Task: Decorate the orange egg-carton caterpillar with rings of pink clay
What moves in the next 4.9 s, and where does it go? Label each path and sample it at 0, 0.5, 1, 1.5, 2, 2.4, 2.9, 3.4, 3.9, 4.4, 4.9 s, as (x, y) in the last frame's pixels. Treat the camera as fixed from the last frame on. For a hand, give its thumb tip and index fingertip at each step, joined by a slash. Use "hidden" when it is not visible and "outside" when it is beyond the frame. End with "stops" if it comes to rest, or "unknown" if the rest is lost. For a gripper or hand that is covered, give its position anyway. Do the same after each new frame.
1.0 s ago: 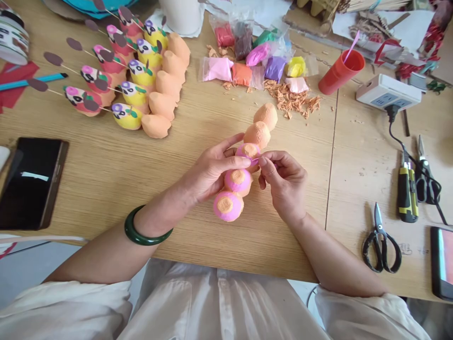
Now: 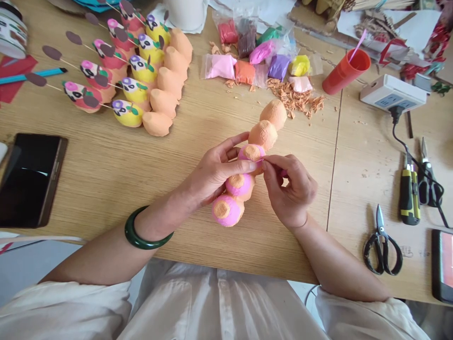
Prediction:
left hand: (261, 162)/(261, 134) (262, 160)/(266, 137) (257, 152)/(259, 137) (256, 158)/(263, 145) (258, 162)/(262, 141) (258, 162)/(259, 149) (255, 161)/(255, 150) (252, 157)/(259, 147) (256, 165)/(260, 152) (256, 166)/(262, 149) (254, 167)/(263, 149)
right hand: (266, 162)/(260, 165) (264, 164)/(257, 163) (274, 150)/(268, 157) (265, 149)/(275, 171) (263, 151)/(276, 174) (257, 158)/(272, 176) (254, 161)/(268, 178) (256, 157)/(270, 176) (256, 159)/(269, 176) (260, 156)/(271, 172) (261, 156)/(270, 172)

